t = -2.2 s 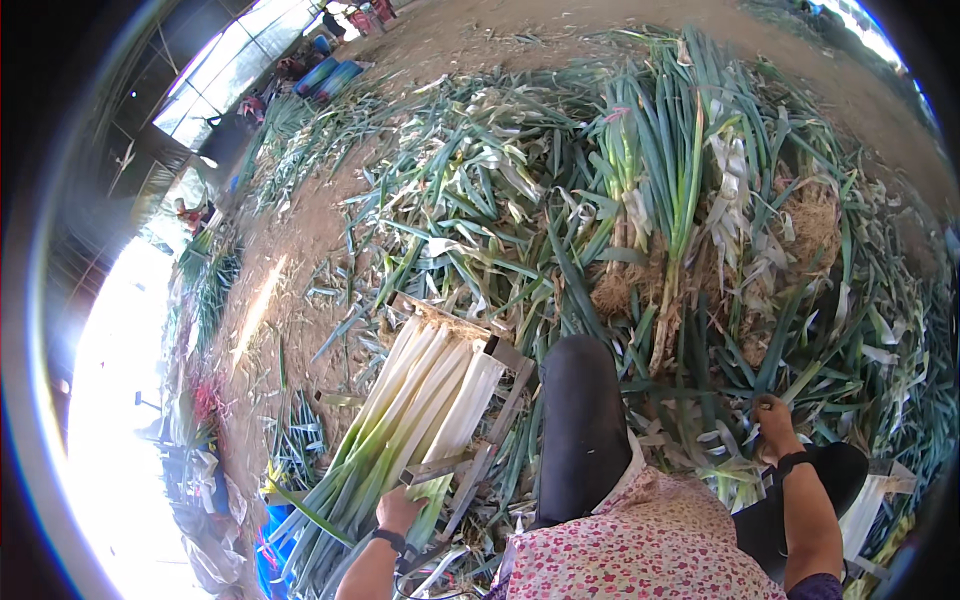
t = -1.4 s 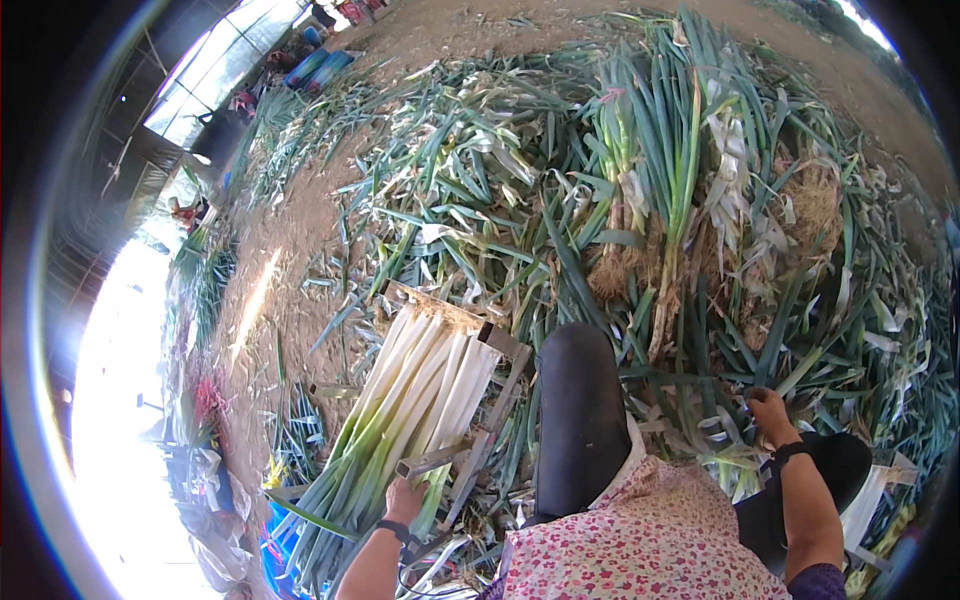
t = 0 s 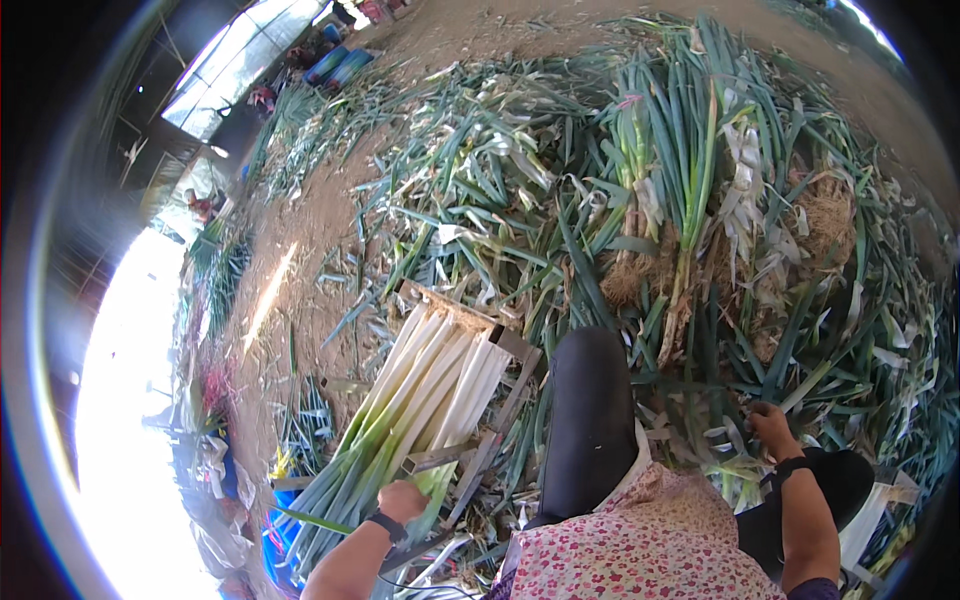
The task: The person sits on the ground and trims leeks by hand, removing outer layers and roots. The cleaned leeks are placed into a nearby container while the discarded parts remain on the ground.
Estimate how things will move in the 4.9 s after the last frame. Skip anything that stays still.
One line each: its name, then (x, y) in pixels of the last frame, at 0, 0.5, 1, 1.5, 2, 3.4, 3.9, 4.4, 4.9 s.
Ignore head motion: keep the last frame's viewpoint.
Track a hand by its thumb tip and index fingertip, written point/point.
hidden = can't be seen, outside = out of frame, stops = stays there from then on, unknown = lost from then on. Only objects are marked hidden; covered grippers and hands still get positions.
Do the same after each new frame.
leek with long green leaves: (689, 243) (689, 243) (689, 243) (689, 243) (689, 243) (689, 243) (688, 238) (728, 247) (743, 241)
left hand: (429, 501)/(413, 500) (475, 385)/(459, 375) (475, 390)/(465, 382) (483, 380)/(467, 372) (490, 334)/(488, 332) (664, 193)/(669, 192) (665, 209)/(671, 211) (710, 232)/(706, 224) (737, 220)/(746, 228)
right hand: (752, 418)/(747, 409) (756, 421)/(753, 411) (750, 424)/(748, 416) (751, 425)/(749, 414) (756, 425)/(753, 420) (712, 358)/(708, 355) (660, 303)/(671, 306) (713, 343)/(716, 330) (734, 304)/(736, 293)

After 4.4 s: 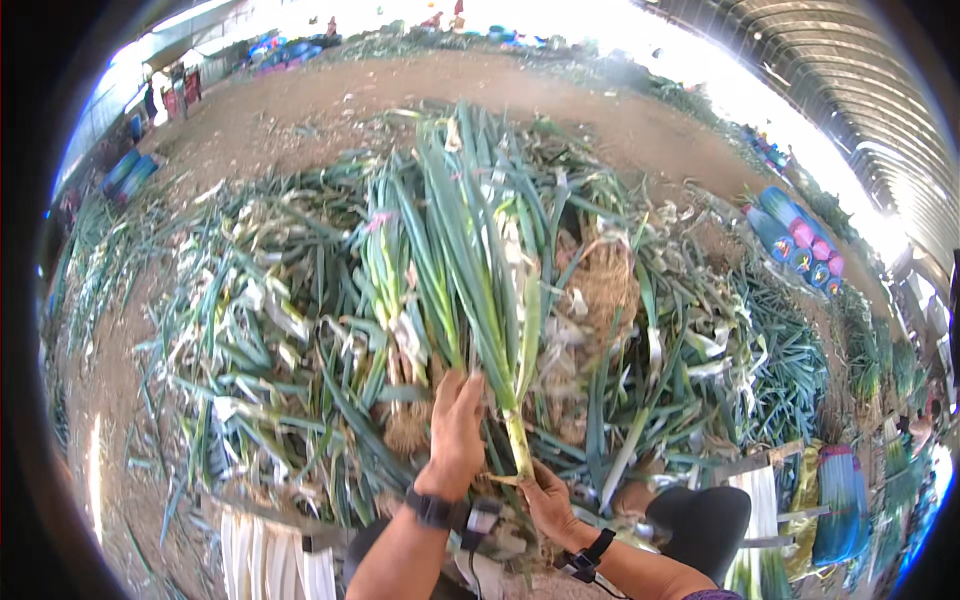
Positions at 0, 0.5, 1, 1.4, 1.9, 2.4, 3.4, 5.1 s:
leek with long green leaves: (504, 393) (521, 413) (485, 398) (508, 406) (498, 396) (418, 381) (505, 404) (367, 395)
left hand: (480, 389)/(474, 375) (508, 383)/(519, 380) (482, 390)/(462, 360) (508, 395)/(521, 387) (528, 411)/(521, 403) (412, 365)/(420, 364) (511, 399)/(508, 374) (339, 347)/(348, 357)
right hand: (520, 478)/(517, 460) (528, 460)/(526, 444) (527, 465)/(534, 428) (517, 444)/(517, 423) (546, 488)/(549, 485) (605, 488)/(611, 481) (519, 457)/(526, 441) (556, 515)/(537, 508)

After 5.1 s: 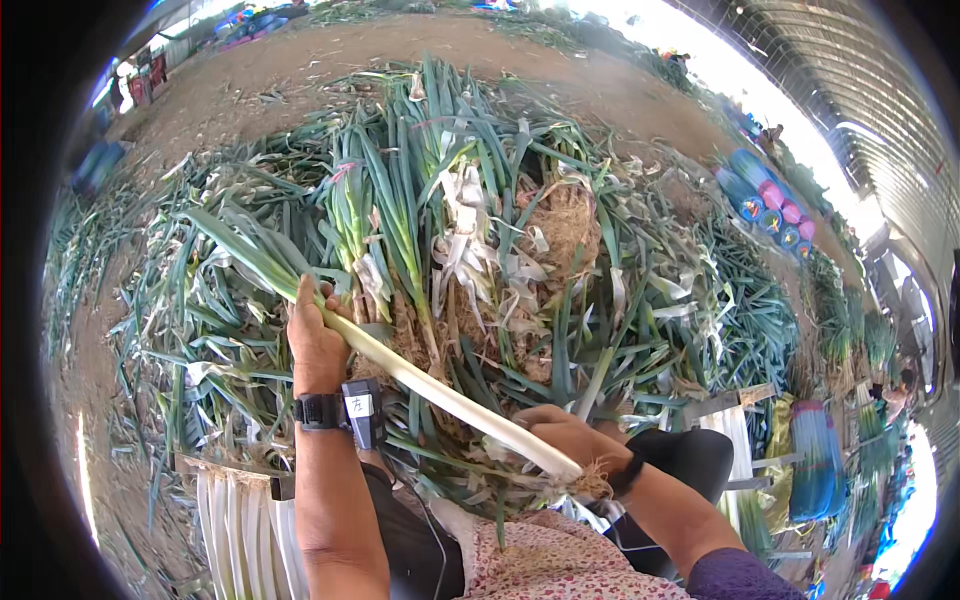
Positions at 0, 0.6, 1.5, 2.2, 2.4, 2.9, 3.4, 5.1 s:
leek with long green leaves: (330, 318) (316, 336) (336, 337) (186, 584) outside (223, 582) hidden hidden
leek with long green leaves: (420, 304) (420, 304) (420, 304) (420, 304) (420, 304) (420, 304) (420, 304) (469, 311)
left hand: (303, 274)/(312, 285) (270, 296)/(283, 300) (293, 333)/(312, 309) (166, 598)/(168, 590) outside outside/(213, 593) (169, 548)/(175, 550) (471, 316)/(475, 302)
right hand: (523, 437)/(503, 433) (564, 418)/(536, 400) (547, 448)/(544, 406) (523, 395)/(514, 390) (529, 412)/(522, 411) (557, 432)/(551, 430) (541, 435)/(535, 432) (489, 368)/(488, 338)

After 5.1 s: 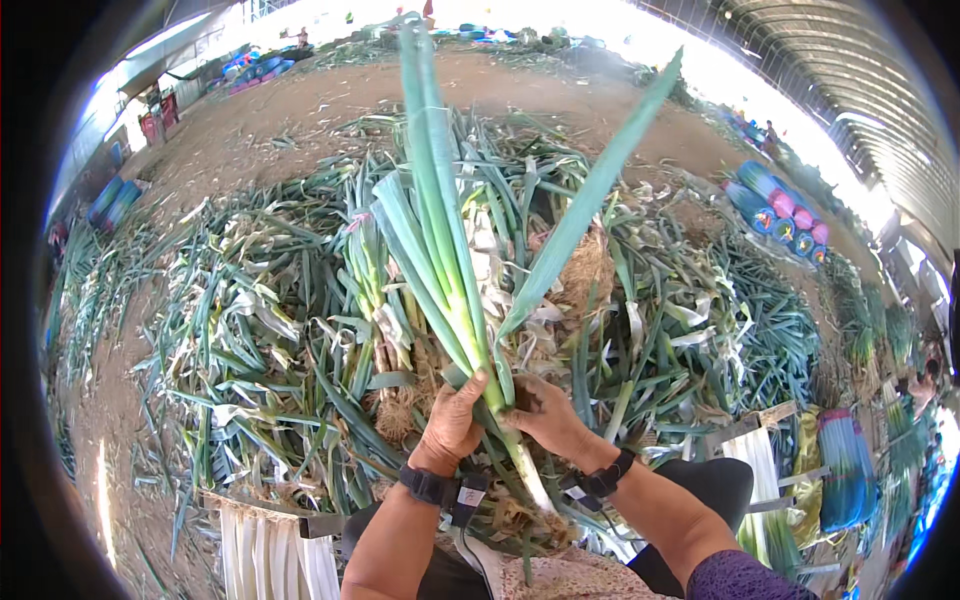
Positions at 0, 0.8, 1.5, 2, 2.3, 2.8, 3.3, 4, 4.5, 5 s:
leek with long green leaves: (480, 364) (486, 364) (419, 371) (456, 370) (450, 364) (398, 357) (425, 362) (379, 373) (324, 378) (361, 352)
left hand: (480, 371)/(485, 357) (479, 394)/(482, 379) (412, 357)/(432, 358) (456, 373)/(467, 362) (454, 370)/(453, 362) (385, 346)/(414, 346) (424, 347)/(428, 343) (386, 340)/(388, 355) (308, 341)/(311, 353) (335, 353)/(368, 326)
right hand: (501, 419)/(500, 389) (502, 414)/(502, 384) (593, 413)/(583, 417) (468, 430)/(459, 439) (474, 434)/(474, 422) (542, 464)/(552, 461) (466, 447)/(475, 425) (528, 489)/(522, 474) (586, 512)/(591, 472) (495, 466)/(474, 469)

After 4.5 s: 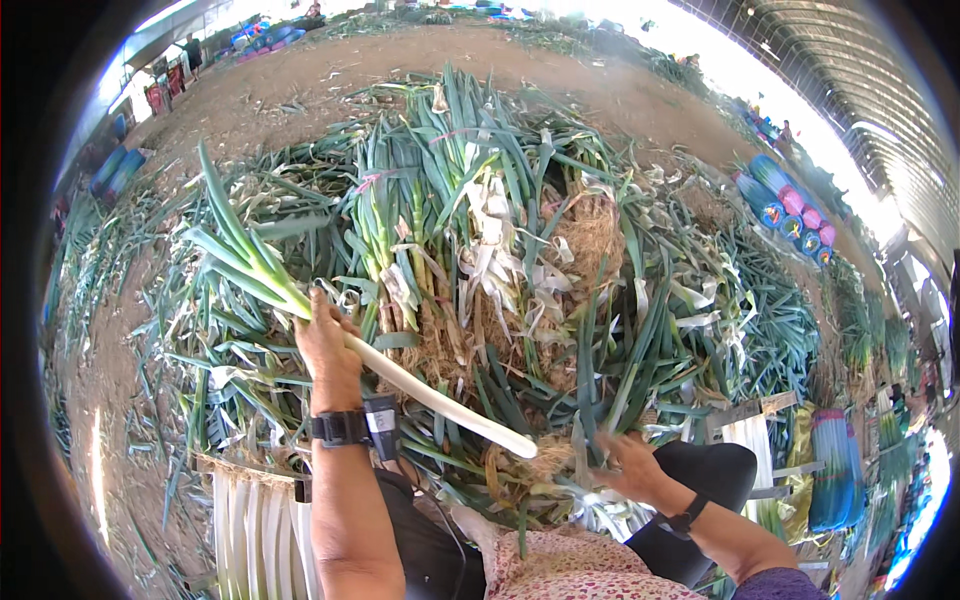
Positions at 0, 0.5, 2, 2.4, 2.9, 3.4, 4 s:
leek with long green leaves: (330, 330) (372, 301) (226, 548) (230, 556) (217, 556) (213, 577) (204, 578)
left hand: (316, 289)/(319, 303) (346, 300)/(382, 274) (219, 579)/(224, 535) (224, 586)/(252, 565) (217, 562)/(207, 534) (227, 569)/(225, 564) (225, 567)/(227, 565)
right hand: (591, 482)/(597, 441) (504, 427)/(481, 430) (444, 571)/(433, 554) (440, 582)/(443, 570) (444, 564)/(442, 552) (416, 577)/(420, 569) (393, 578)/(394, 568)

